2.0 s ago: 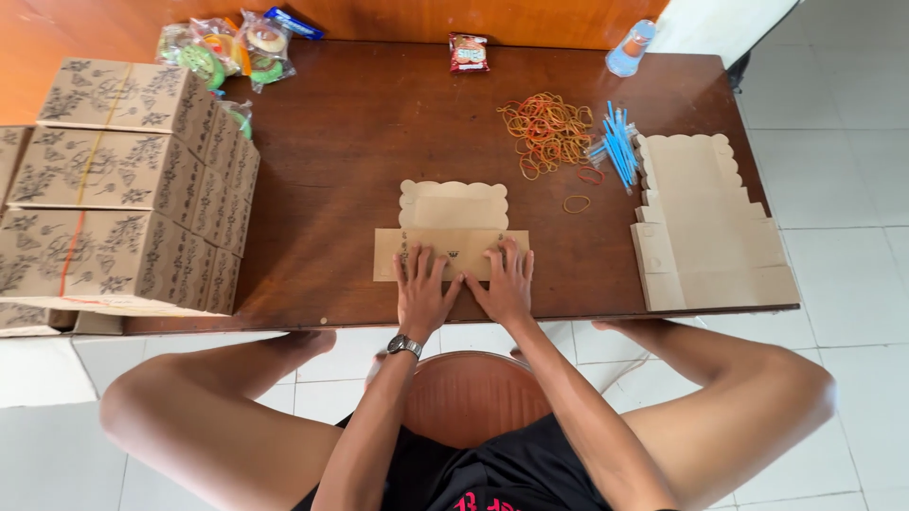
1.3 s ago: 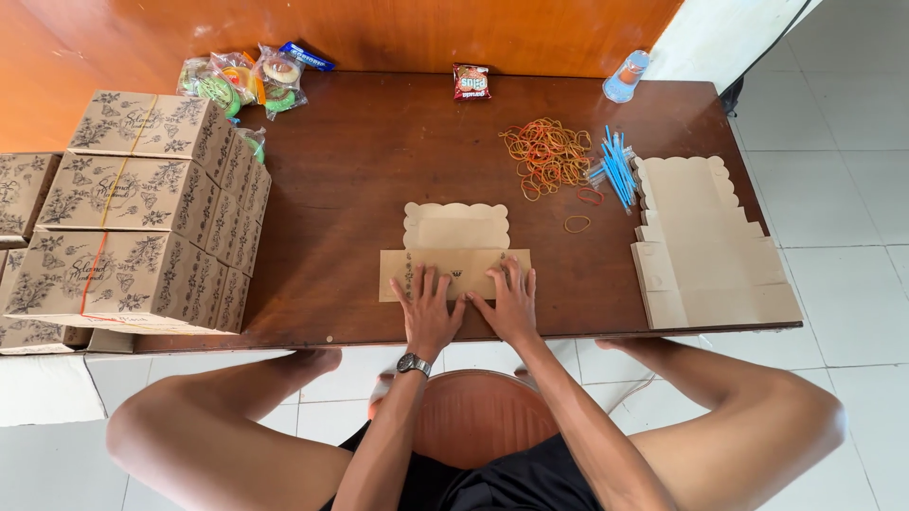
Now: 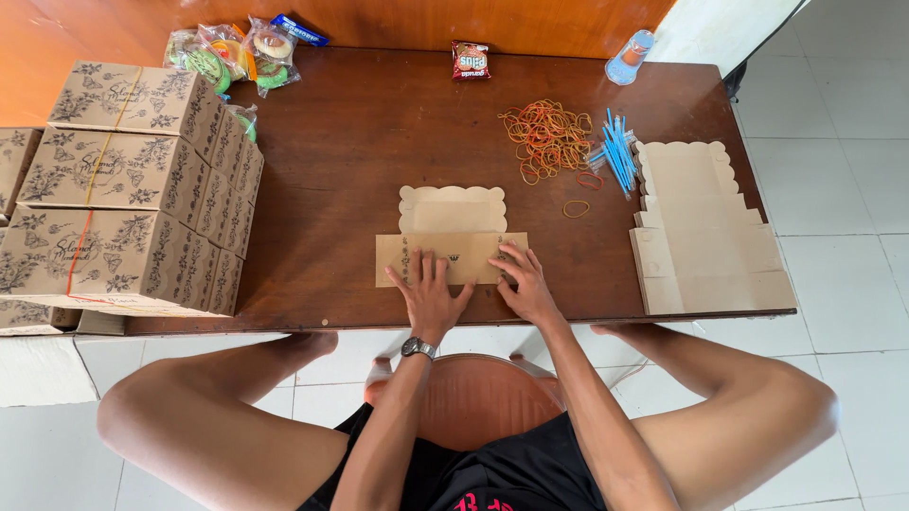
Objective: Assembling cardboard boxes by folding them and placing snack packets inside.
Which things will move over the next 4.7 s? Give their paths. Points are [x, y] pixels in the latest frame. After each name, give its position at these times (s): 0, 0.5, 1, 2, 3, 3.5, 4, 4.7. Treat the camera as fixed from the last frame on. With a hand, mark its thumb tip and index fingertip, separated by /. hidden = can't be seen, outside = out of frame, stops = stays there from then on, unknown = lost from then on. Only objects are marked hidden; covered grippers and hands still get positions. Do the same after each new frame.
brown cardboard box blank: [452, 241] [451, 239] [450, 239] [451, 239] [453, 246] [455, 246] [457, 250] [458, 258]
left hand: [469, 282]/[447, 271] [462, 282]/[444, 269] [436, 281]/[425, 270] [401, 285]/[407, 274] [431, 285]/[416, 284] [430, 283]/[416, 282] [448, 290]/[454, 276] [450, 291]/[451, 278]
right hand: [498, 280]/[488, 261] [499, 280]/[487, 262] [498, 280]/[486, 263] [487, 283]/[491, 259] [466, 247]/[476, 232] [439, 224]/[448, 196] [439, 228]/[450, 189] [451, 242]/[454, 220]

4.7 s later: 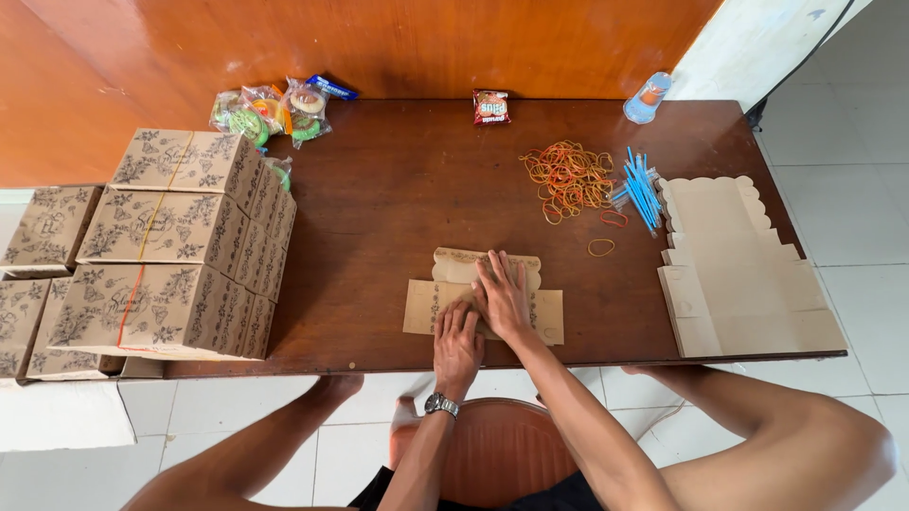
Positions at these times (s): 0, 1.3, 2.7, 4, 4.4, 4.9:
left hand: [475, 333]/[476, 320] [481, 289]/[464, 266] [461, 292]/[439, 264] [462, 294]/[440, 274] [461, 294]/[441, 281] [492, 307]/[480, 298]
right hand: [475, 283]/[478, 261] [471, 292]/[470, 267] [513, 280]/[522, 258] [481, 275]/[484, 256] [480, 274]/[486, 256] [486, 264]/[492, 256]

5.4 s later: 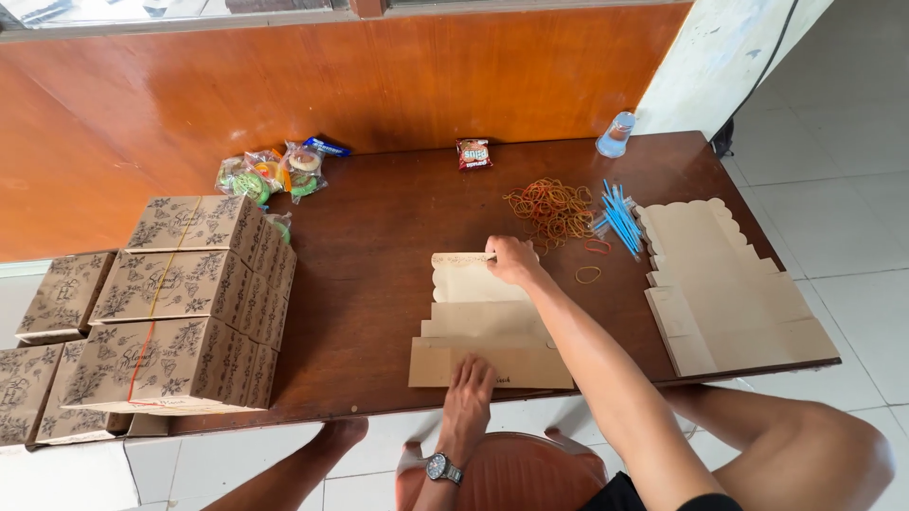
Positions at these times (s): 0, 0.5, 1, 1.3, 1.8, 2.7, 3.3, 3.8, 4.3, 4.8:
brown cardboard box blank: [487, 326] [484, 329] [486, 345] stops
left hand: [473, 389]/[491, 378] [496, 387]/[493, 379] [496, 388]/[492, 377] [500, 389]/[491, 368] [492, 378]/[488, 374] [470, 323]/[451, 303] [463, 342]/[451, 304] [466, 331]/[447, 303] [464, 329]/[446, 301] [527, 319]/[515, 297]
right hand: [491, 260]/[489, 254] [488, 266]/[486, 262] [486, 319]/[490, 314] [488, 345]/[491, 336] [480, 349]/[489, 340] [485, 341]/[490, 339] [437, 326]/[443, 311] [463, 325]/[467, 301] [495, 322]/[508, 295] [505, 330]/[514, 295]

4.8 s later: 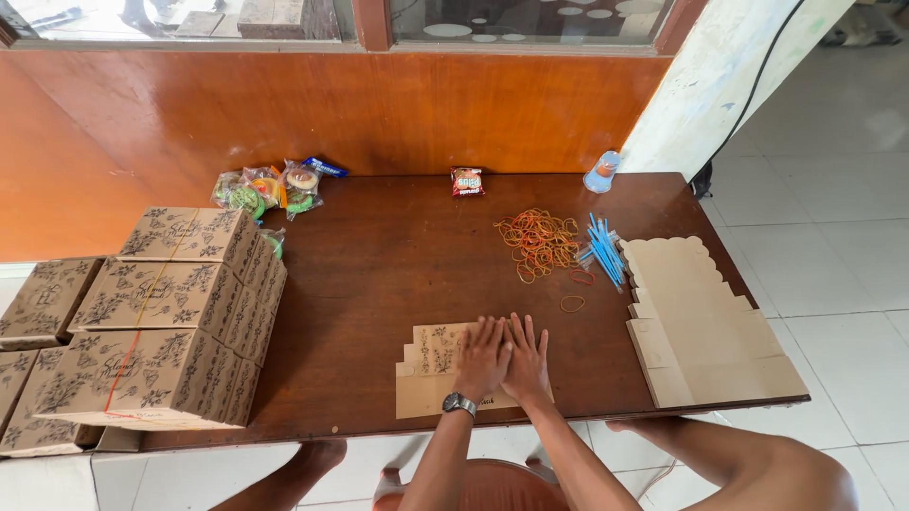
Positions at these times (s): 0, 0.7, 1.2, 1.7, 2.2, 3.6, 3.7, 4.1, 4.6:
brown cardboard box blank: [472, 369] [469, 367] [470, 366] [470, 368] [470, 353] [443, 321] [442, 321] [429, 321] [434, 321]
left hand: [514, 344]/[503, 322] [430, 351]/[414, 325] [420, 376]/[419, 380] [480, 386]/[474, 392] [467, 346]/[465, 320] [484, 380]/[488, 371] [496, 393]/[487, 372] [477, 388]/[467, 376] [480, 393]/[470, 379]
right hand: [492, 355]/[501, 320] [492, 344]/[500, 320] [509, 336]/[513, 320] [524, 337]/[528, 321] [526, 336]/[530, 319] [535, 342]/[534, 335] [525, 348]/[525, 341] [515, 355]/[517, 345] [512, 356]/[514, 343]

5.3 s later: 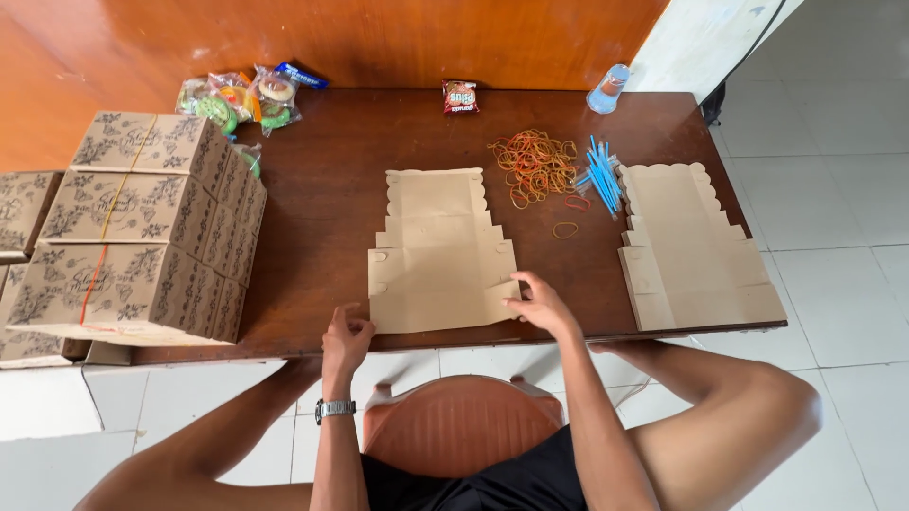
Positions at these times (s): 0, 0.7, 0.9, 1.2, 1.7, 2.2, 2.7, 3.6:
brown cardboard box blank: [442, 255] [447, 274] [448, 286] [449, 282] [444, 272] [444, 269] stops
left hand: [372, 326]/[357, 308] [384, 331]/[373, 286] [401, 329]/[402, 303] [408, 341]/[409, 315] [408, 320]/[401, 325] [404, 317]/[391, 304] [437, 318]/[439, 286] [445, 322]/[440, 291]
right hand: [505, 303]/[511, 275] [562, 268]/[542, 265] [574, 255]/[550, 253] [571, 256]/[551, 244] [545, 262]/[549, 250] [501, 291]/[507, 273] [497, 294]/[504, 278] [469, 292]/[503, 277]

